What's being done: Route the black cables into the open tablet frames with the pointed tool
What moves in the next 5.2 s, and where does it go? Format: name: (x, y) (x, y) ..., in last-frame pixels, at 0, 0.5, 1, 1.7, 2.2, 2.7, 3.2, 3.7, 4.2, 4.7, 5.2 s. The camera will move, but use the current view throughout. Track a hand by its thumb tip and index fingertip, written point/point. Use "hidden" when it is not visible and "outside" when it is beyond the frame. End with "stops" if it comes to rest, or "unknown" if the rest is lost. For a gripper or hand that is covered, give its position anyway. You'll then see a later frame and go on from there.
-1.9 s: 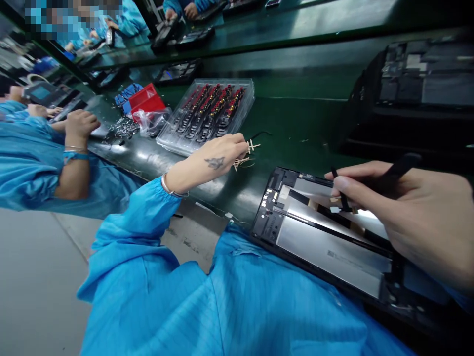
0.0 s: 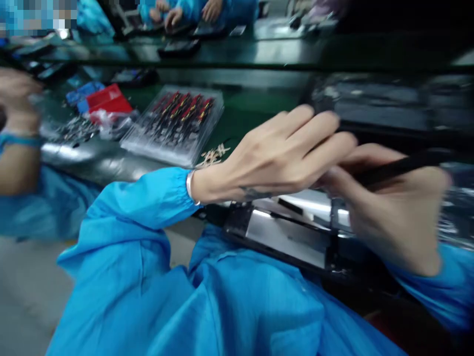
open black tablet frame: (304, 229) (304, 229) (304, 229) (304, 229) (304, 229) (304, 229) (304, 229) (304, 229) (304, 229) (304, 229) (294, 219)
black pointed tweezers: (396, 168) (389, 170) (381, 171) (348, 170) (362, 204) (366, 198) (364, 198) (361, 199) (358, 198) (352, 198) (332, 220)
thin black flex cable: hidden hidden (282, 189) (302, 157) (309, 196) (314, 194) (315, 195) (317, 195) (315, 194) (323, 196) (315, 194)
left hand: (334, 148)/(312, 152) (203, 224)/(207, 221) (241, 210)/(240, 198) (308, 147)/(294, 159) (279, 185)/(270, 191) (287, 193)/(290, 189) (289, 194)/(289, 193) (283, 187)/(299, 188) (284, 189)/(300, 188) (302, 192)/(319, 191) (309, 178)/(301, 185)

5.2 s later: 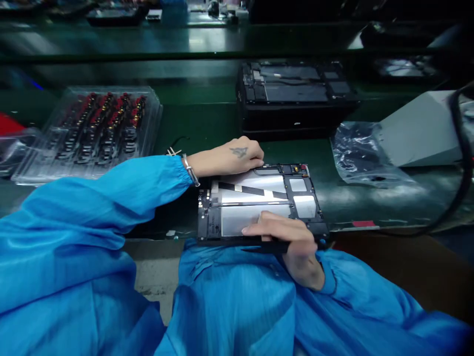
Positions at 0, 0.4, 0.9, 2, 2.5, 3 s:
open black tablet frame: (259, 203) (262, 199) (405, 88) (301, 161) (254, 179) (258, 207)
black pointed tweezers: (286, 194) (271, 233) (445, 214) (370, 181) (325, 191) (280, 235)
left hand: (261, 162)/(257, 169) (269, 159)/(265, 162) (280, 108)/(268, 125) (260, 129)/(241, 160) (262, 145)/(254, 129) (198, 174)/(200, 170)
right hand: (310, 256)/(243, 242) (257, 238)/(241, 225) (333, 208)/(330, 167) (327, 161)/(326, 149) (293, 208)/(280, 198) (267, 242)/(251, 227)

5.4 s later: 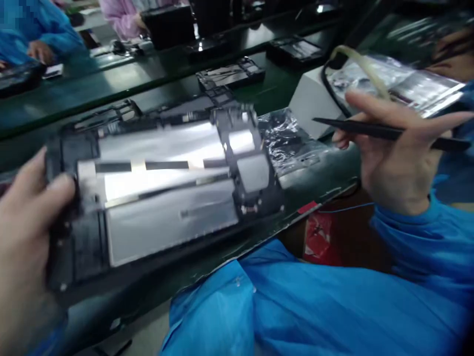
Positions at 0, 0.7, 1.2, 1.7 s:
open black tablet frame: (167, 193) (194, 221) (195, 221) (200, 216)
black pointed tweezers: (389, 133) (323, 155) (320, 156) (360, 160)
left hand: (97, 196)/(82, 152) (148, 212)/(140, 193) (151, 212)/(142, 194) (164, 194)/(142, 170)
right hand: (422, 109)/(344, 97) (304, 159)/(300, 158) (301, 161)/(296, 160) (330, 165)/(325, 163)

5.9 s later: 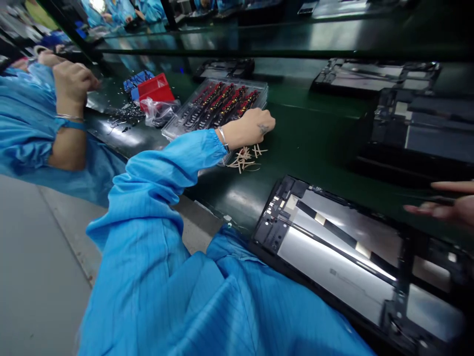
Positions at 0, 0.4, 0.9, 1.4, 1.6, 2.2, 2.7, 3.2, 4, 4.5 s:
black pointed tweezers: hidden outside (412, 172) (406, 174) (408, 173) (401, 158) (424, 164) (385, 181) (395, 183) (443, 170)
thin black flex cable: hidden hidden hidden hidden hidden (337, 124) (398, 150) (374, 163) (354, 164) (369, 170)
left hand: (257, 133)/(262, 134) (265, 115)/(268, 117) (266, 135)/(272, 139) (252, 135)/(253, 131) (248, 140)/(248, 137) (324, 139)/(314, 138) (375, 164)/(365, 157) (364, 168)/(341, 172) (352, 159)/(346, 161) (356, 181)/(333, 183)

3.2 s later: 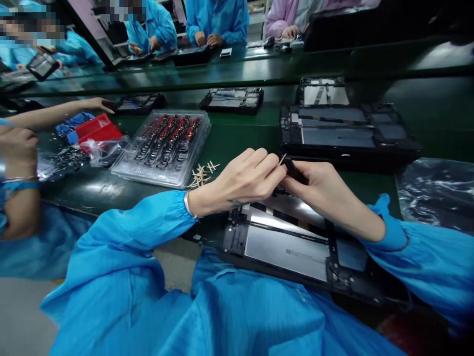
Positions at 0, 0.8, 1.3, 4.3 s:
black pointed tweezers: (295, 171) (296, 171) (313, 157) (318, 178)
thin black flex cable: (283, 160) (272, 164) (282, 166) (276, 200)
left hand: (275, 166)/(267, 172) (269, 161)/(270, 162) (278, 176)/(267, 180) unknown
right hand: (280, 175)/(287, 187) (273, 178)/(275, 187) (285, 165)/(284, 168) (289, 186)/(291, 197)

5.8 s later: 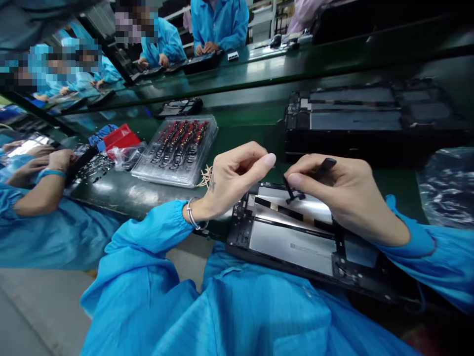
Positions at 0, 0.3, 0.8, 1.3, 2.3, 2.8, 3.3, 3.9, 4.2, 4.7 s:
black pointed tweezers: (320, 170) (312, 181) (363, 205) (359, 201) (359, 199) (363, 192) (358, 202) (352, 204) (354, 203) (348, 204)
thin black flex cable: (291, 193) (272, 174) (309, 199) (310, 200) (312, 199) (314, 197) (314, 199) (315, 198) stops
left hand: (280, 158)/(265, 172) (271, 175)/(268, 185) (269, 195)/(263, 201) (281, 205)/(289, 197) (286, 204)/(292, 199) (282, 200)/(298, 195) (279, 200)/(299, 193) (289, 199)/(306, 195) (291, 199)/(308, 195) (297, 200)/(314, 196)
right hand: (283, 177)/(288, 185) (276, 190)/(280, 195) (334, 207)/(338, 214) (331, 202)/(336, 211) (325, 198)/(335, 208) (332, 195)/(342, 205) (333, 200)/(344, 209) (332, 203)/(340, 208) (332, 201)/(340, 207) (329, 199)/(337, 204)

